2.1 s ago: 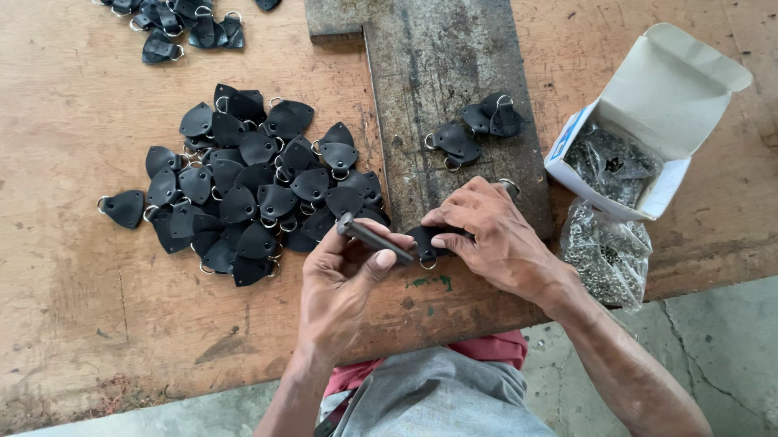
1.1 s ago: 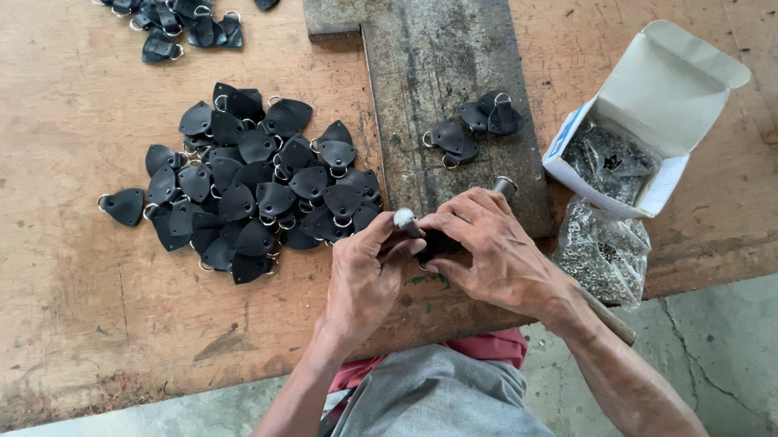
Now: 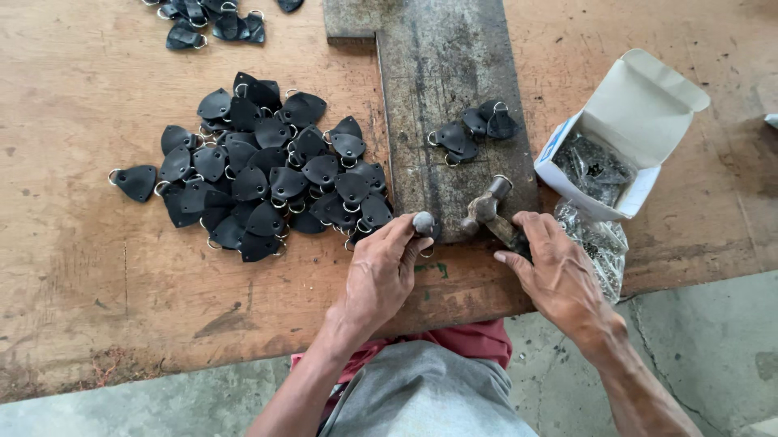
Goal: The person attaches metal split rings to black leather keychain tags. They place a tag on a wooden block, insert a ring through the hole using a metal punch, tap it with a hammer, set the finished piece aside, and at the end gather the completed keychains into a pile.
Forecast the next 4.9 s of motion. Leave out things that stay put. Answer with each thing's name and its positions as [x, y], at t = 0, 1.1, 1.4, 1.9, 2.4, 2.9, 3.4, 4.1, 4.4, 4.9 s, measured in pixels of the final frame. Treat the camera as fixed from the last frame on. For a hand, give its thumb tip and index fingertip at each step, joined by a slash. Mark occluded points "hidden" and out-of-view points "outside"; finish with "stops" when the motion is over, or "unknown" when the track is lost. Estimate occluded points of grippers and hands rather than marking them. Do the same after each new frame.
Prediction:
metal punch: [423, 225] [437, 234] [400, 208] [411, 261] [389, 258] [406, 152] [435, 142] [519, 247] stops
ball-peen hammer with wooden handle: [517, 240] [516, 275] [544, 242] [525, 236] [540, 251] stops
black leather tag with ring: [432, 237] [432, 237] [432, 237] [439, 263] [428, 252] [374, 245] stops
black leather tag with ring: [451, 136] [451, 136] [451, 136] [451, 136] [451, 136] [451, 136] [452, 136] [546, 245] [544, 244] [536, 246]
left hand: [426, 237]/[427, 219] [428, 247]/[437, 231] [409, 221]/[406, 211] [426, 256]/[422, 254] [426, 259]/[403, 255] [432, 147]/[406, 141] [446, 145]/[432, 129] [523, 251]/[541, 229] [527, 250]/[537, 229] [524, 253]/[533, 233]
right hand: [499, 256]/[518, 219] [507, 306]/[501, 276] [527, 257]/[530, 212] [501, 241]/[507, 196] [455, 269]/[451, 248] [576, 239]/[579, 221] [582, 260]/[582, 247] [586, 262]/[589, 256] [587, 256]/[592, 248] [585, 257]/[582, 248]

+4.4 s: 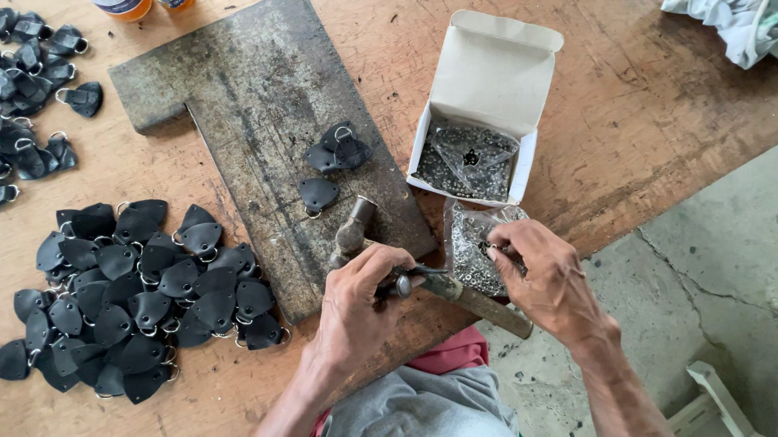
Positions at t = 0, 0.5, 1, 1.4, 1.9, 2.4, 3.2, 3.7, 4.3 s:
metal punch: [397, 286] [399, 285] [412, 319] [419, 294] [379, 258] [383, 246] [384, 243] [381, 280] [290, 350]
black leather tag with ring: [425, 271] [422, 272] [455, 303] [452, 281] [428, 243] [422, 228] [413, 215] [419, 258] [311, 301]
left hand: [412, 282]/[408, 261] [414, 283]/[410, 262] [414, 311]/[441, 287] [418, 291]/[447, 260] [420, 252]/[427, 233] [421, 245]/[418, 238] [418, 240]/[413, 236] [407, 278]/[398, 262] [328, 348]/[306, 350]
right hand: [491, 252]/[495, 240] [489, 255]/[482, 246] [465, 296]/[462, 260] [466, 294]/[466, 244] [471, 163]/[470, 161] [471, 168]/[475, 163] [426, 228]/[426, 219] [424, 271]/[420, 252] [325, 285]/[313, 279]

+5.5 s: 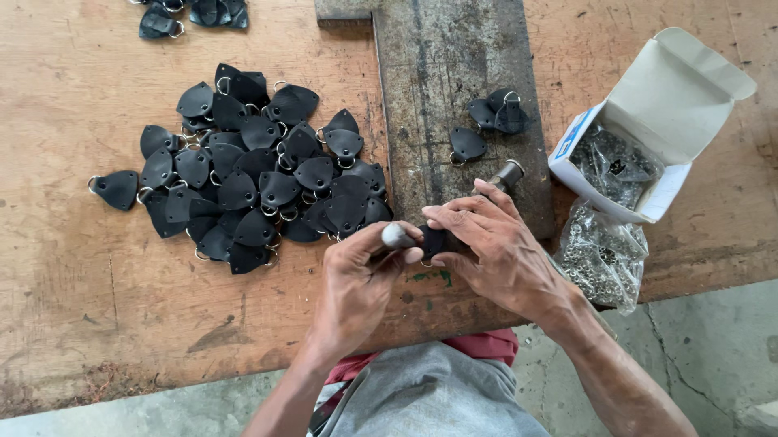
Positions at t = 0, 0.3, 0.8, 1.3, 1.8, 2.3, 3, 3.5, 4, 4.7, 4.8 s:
metal punch: [400, 238] [415, 226] [433, 233] [447, 235] [426, 227] [426, 232] [488, 233] [535, 234] [555, 260] [564, 270] [555, 265]
ball-peen hammer with wooden handle: [547, 257] [547, 257] [532, 237] [739, 284] [545, 275] [524, 258] [502, 268] stops
black leather tag with ring: [434, 242] [433, 242] hidden hidden hidden [437, 246] [339, 250] stops
black leather tag with ring: [467, 144] [467, 144] [467, 144] [467, 144] [467, 144] [467, 144] [471, 145] [560, 235] [589, 273] [601, 279] [592, 270]
left hand: [416, 252]/[420, 239] [426, 245]/[422, 231] [427, 252]/[432, 226] [442, 249]/[440, 226] [427, 242]/[426, 226] [423, 250]/[420, 234] [476, 156]/[444, 141] [536, 236]/[565, 225] [557, 263]/[581, 247] [579, 301]/[593, 253] [574, 299]/[584, 246]
right hand: [436, 262]/[426, 212] [469, 240]/[469, 196] [513, 237]/[530, 215] [745, 335]/[678, 277] [528, 301]/[524, 265] [498, 262]/[501, 219] [612, 260]/[611, 245] [601, 263]/[604, 256] [622, 265]/[619, 250] [584, 279]/[616, 236] [577, 273]/[607, 230]

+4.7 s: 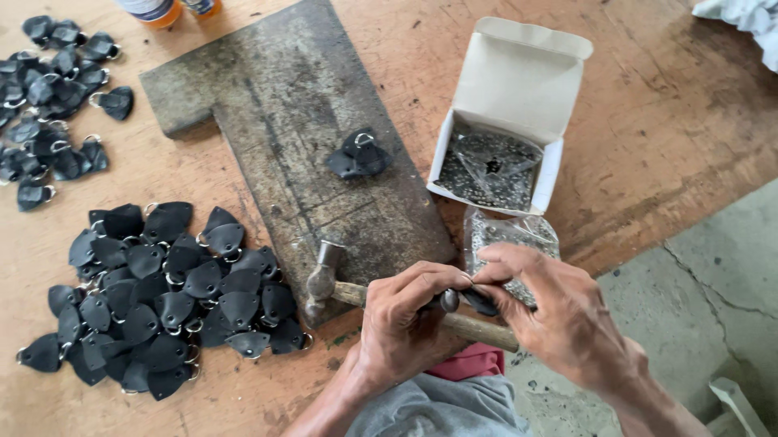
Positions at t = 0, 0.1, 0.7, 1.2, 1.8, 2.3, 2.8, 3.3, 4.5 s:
metal punch: [445, 301] [433, 300] [340, 300] [303, 315] [308, 312] [313, 304] [291, 308] [286, 312] [248, 282]
black leather tag with ring: [480, 301] [464, 297] [354, 301] [318, 305] [320, 305] [325, 295] [309, 301] [309, 304] [272, 282]
left hand: [472, 326]/[464, 278] [464, 327]/[450, 275] [335, 312]/[341, 276] [309, 311]/[305, 289] [312, 309]/[310, 283] [324, 299]/[312, 280] [314, 296]/[305, 282] [310, 298]/[301, 285] [284, 282]/[286, 268]
right hand: [482, 296]/[488, 248] [469, 294]/[471, 249] [364, 284]/[360, 239] [341, 289]/[340, 253] [340, 295]/[340, 261] [342, 278]/[348, 246] [331, 293]/[332, 265] [341, 286]/[346, 257] [342, 320]/[315, 309]

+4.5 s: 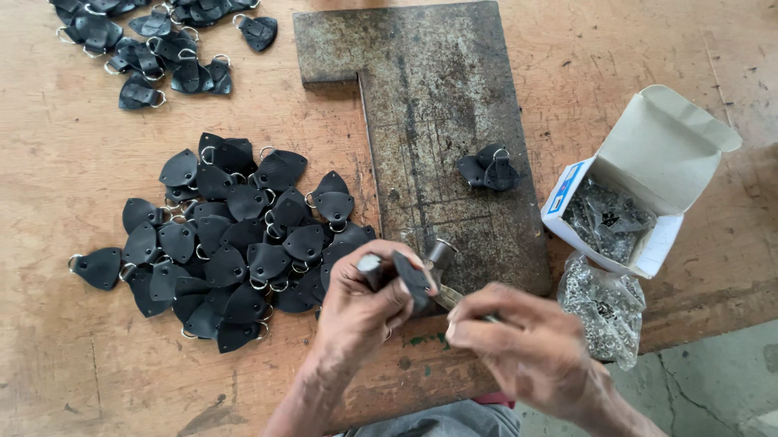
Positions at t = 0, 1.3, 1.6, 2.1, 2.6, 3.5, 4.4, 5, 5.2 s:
metal punch: [372, 269] [379, 264] [376, 262] [398, 267] [481, 285] [504, 260] [513, 266] [520, 273] [524, 290]
black leather tag with ring: [412, 279] [423, 246] [420, 242] [448, 254] [524, 282] [542, 253] [545, 253] [549, 259] [554, 280]
left hand: [410, 280]/[414, 267] [410, 260]/[413, 262] [410, 257]/[409, 255] [436, 270]/[438, 265] [516, 296]/[514, 290] [537, 273]/[525, 276] [545, 277]/[534, 277] [555, 282]/[545, 276] [556, 309]/[544, 299]
right hand: [462, 335]/[450, 318] [437, 183]/[441, 185] [475, 245]/[482, 240] [477, 355]/[459, 328] outside/[563, 433] [615, 218]/[611, 217] [556, 277]/[559, 268] [550, 277]/[561, 262] [554, 295]/[570, 288]

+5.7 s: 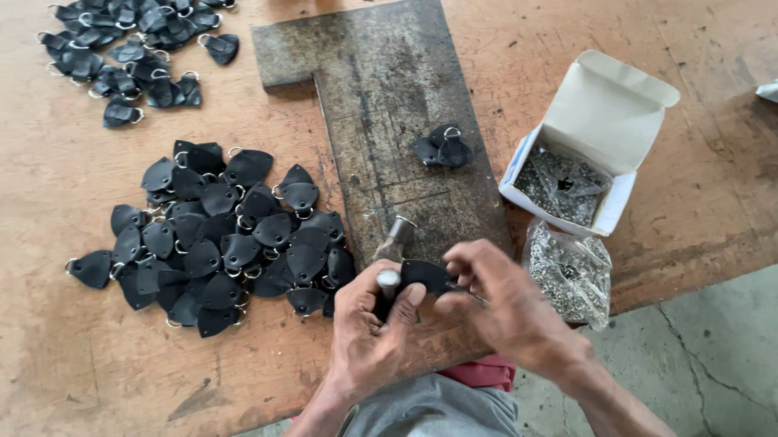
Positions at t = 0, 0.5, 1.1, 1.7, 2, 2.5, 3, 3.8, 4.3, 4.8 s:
metal punch: [387, 288] [370, 306] [284, 319] [339, 273] [363, 266] [380, 274] [392, 277] [392, 270] [324, 238] hidden
ball-peen hammer with wooden handle: [468, 310] [502, 288] [500, 293] [500, 293] [500, 293] [508, 282] [628, 296] [491, 280] [487, 272] [487, 272]
black leather tag with ring: [425, 278] [408, 285] [376, 266] [388, 279] [393, 280] hidden hidden hidden hidden hidden
left hand: [420, 287]/[416, 287] [405, 300]/[402, 292] [282, 315]/[297, 293] [365, 287]/[363, 270] [370, 285]/[378, 265] [385, 288]/[380, 266] [389, 289]/[387, 268] [398, 290]/[380, 273] [351, 263]/[320, 243] [450, 164]/[451, 128]
right hand: [446, 294]/[450, 266] [465, 303]/[465, 262] [378, 276]/[369, 248] [388, 306]/[375, 244] [392, 302]/[378, 245] [467, 291]/[479, 250] [597, 326]/[577, 285] [471, 283]/[465, 234] [461, 309]/[442, 295] [520, 298]/[521, 292]

